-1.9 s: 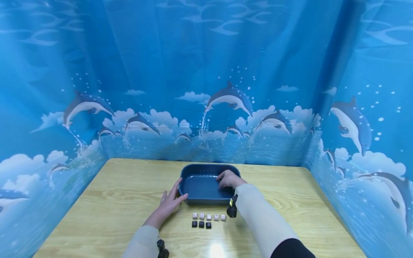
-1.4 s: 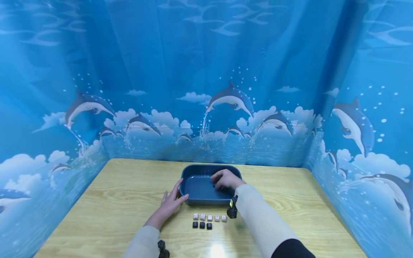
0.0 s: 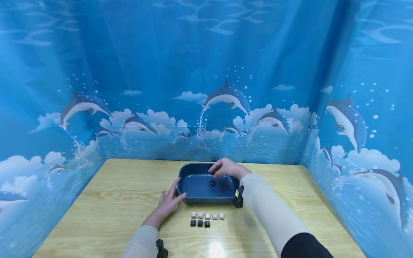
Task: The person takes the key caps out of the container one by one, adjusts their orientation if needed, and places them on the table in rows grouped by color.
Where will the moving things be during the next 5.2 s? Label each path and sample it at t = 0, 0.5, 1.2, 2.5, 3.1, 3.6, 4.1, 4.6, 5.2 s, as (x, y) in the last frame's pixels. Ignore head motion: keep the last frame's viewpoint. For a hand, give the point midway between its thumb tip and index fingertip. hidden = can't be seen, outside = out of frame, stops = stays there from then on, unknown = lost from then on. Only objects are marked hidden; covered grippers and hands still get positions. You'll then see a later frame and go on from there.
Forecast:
black key cap: (212, 173) (215, 177) (216, 188) (216, 216) (215, 223) stops
right hand: (211, 174) (214, 178) (216, 187) (215, 218) (213, 225) (214, 225) (213, 225) (213, 226) (216, 223)

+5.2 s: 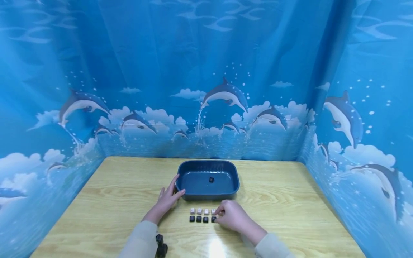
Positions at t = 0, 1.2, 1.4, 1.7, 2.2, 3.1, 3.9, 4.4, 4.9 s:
black key cap: (211, 180) (211, 180) (211, 180) (210, 180) (211, 180) (220, 175) (225, 188) (225, 204) (223, 217)
right hand: (214, 218) (211, 178) (210, 180) (210, 181) (210, 184) (217, 177) (220, 189) (223, 206) (221, 218)

